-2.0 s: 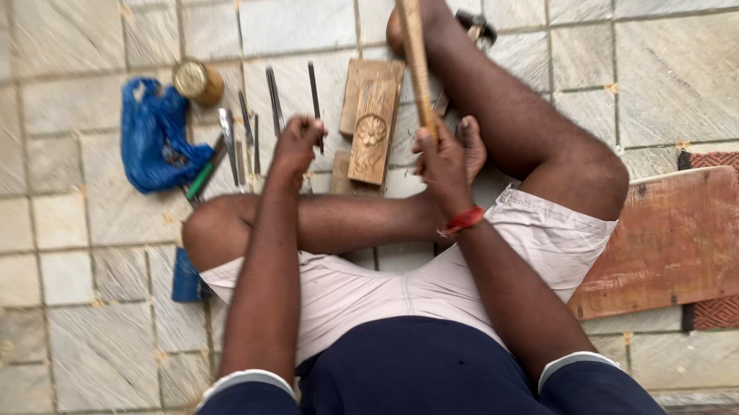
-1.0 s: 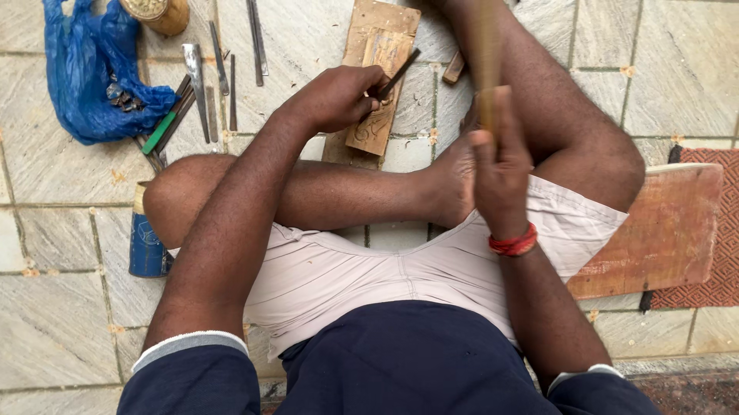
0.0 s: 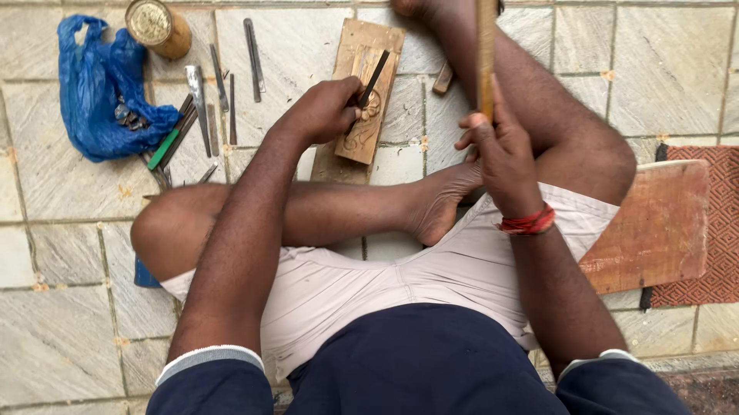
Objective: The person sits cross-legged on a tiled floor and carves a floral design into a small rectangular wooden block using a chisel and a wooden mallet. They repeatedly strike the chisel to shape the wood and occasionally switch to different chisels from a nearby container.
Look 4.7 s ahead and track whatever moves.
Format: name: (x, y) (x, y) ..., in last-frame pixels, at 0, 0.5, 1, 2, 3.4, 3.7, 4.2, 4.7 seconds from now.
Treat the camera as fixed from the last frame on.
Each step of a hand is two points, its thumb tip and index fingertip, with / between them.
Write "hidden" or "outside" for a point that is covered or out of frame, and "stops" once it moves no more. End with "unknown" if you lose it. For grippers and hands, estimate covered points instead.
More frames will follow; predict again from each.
thin dark metal chisel: (368, 90) (370, 97) (364, 95) (354, 91) (351, 89) (346, 89) (339, 87) (339, 95)
flat wooden mallet stick: (485, 52) (413, 79) (460, 60) (496, 59) (380, 50) (409, 32) (366, 44) (414, 22)
left hand: (360, 111)/(359, 103) (360, 116)/(361, 106) (358, 118)/(355, 110) (353, 114)/(352, 102) (343, 116)/(341, 99) (339, 115)/(339, 101) (338, 115)/(336, 102) (338, 123)/(334, 109)
right hand: (478, 124)/(491, 85) (456, 152)/(458, 107) (472, 125)/(482, 80) (504, 114)/(478, 101) (433, 97)/(425, 60) (422, 66)/(419, 35) (419, 84)/(407, 50) (426, 50)/(415, 21)

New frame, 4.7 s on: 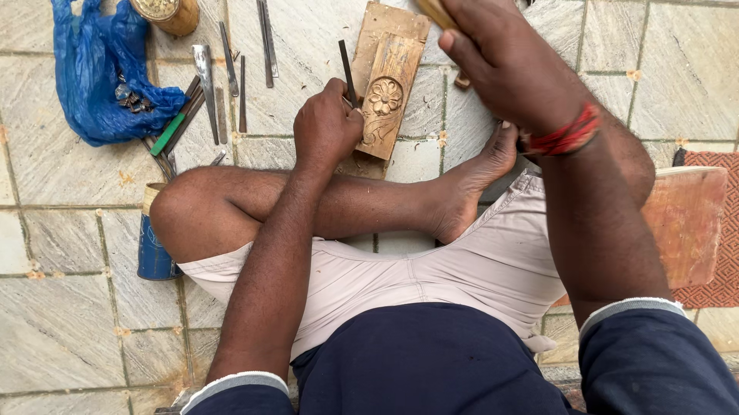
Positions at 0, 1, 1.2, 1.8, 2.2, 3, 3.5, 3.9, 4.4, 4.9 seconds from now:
thin dark metal chisel: (350, 85) (334, 106) (336, 106) (339, 105) (344, 97) (361, 93) (364, 90) (371, 89) (376, 94) (388, 91)
flat wooden mallet stick: (436, 14) (456, 61) (428, 67) (352, 53) (360, 41) (368, 55) (399, 45) (443, 40) (407, 55) (416, 64)
left hand: (348, 115)/(344, 100) (351, 115)/(338, 101) (352, 116)/(338, 103) (355, 121)/(341, 104) (354, 116)/(346, 100) (364, 111)/(358, 95) (372, 112)/(361, 98) (373, 113)/(365, 100) (376, 113)/(370, 100) (395, 104)/(392, 93)
right hand: (447, 45)/(437, 12) (478, 138)/(491, 89) (457, 148)/(470, 90) (406, 122)/(406, 68) (404, 106)/(397, 45) (426, 118)/(422, 66) (431, 103)/(431, 48) (445, 84)/(463, 19) (457, 119)/(462, 79) (452, 135)/(461, 89)

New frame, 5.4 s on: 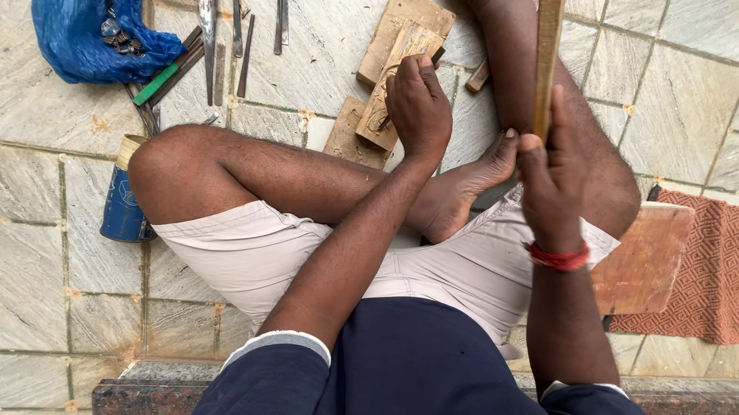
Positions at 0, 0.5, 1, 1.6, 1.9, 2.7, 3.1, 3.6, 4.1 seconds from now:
thin dark metal chisel: (416, 83) (420, 91) (424, 96) (425, 101) (423, 103) (350, 67) (366, 56) (369, 57) (373, 63)
flat wooden mallet stick: (547, 58) (465, 67) (541, 63) (496, 72) (483, 77) (497, 69) (500, 70) (498, 66) (481, 29)
left hand: (429, 60)/(429, 70) (437, 63)/(434, 72) (449, 71)/(443, 84) (451, 79)/(445, 89) (451, 79)/(446, 89) (334, 42)/(349, 50) (371, 43)/(381, 35) (375, 73)/(381, 61) (381, 77)/(376, 71)
right hand: (529, 140)/(556, 95) (502, 146)/(525, 102) (520, 152)/(538, 112) (499, 170)/(507, 132) (483, 172)/(494, 135) (492, 171)/(502, 137) (495, 174)/(505, 137) (496, 167)/(506, 121) (479, 82)/(498, 22)

